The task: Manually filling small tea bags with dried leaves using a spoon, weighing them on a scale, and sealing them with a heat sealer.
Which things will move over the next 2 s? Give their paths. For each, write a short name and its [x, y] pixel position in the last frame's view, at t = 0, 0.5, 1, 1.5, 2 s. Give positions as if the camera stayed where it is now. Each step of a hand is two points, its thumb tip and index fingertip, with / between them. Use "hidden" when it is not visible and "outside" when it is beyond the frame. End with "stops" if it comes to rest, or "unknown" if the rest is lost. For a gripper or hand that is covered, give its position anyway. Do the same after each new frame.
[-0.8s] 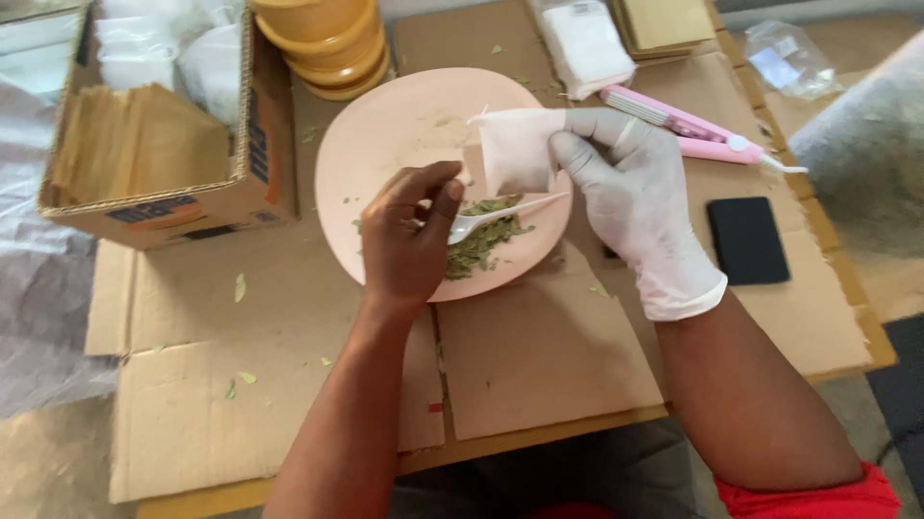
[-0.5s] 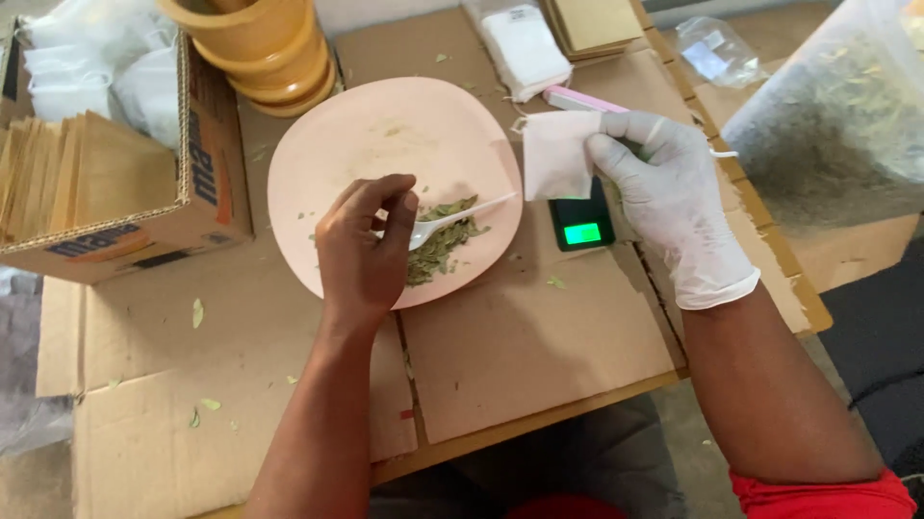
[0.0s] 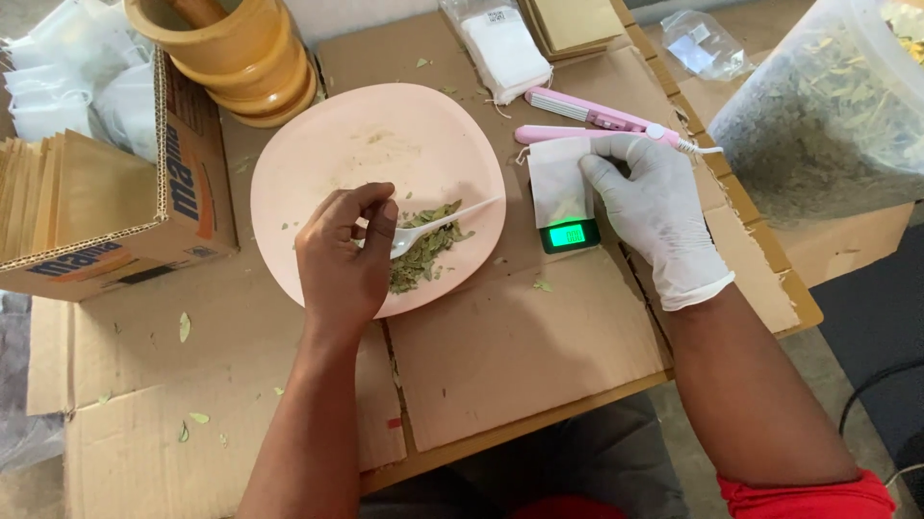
right hand: [587, 161]/[581, 152] [610, 140]/[603, 124] [614, 136]/[608, 122] [611, 137]/[606, 124] [583, 158]/[571, 137]

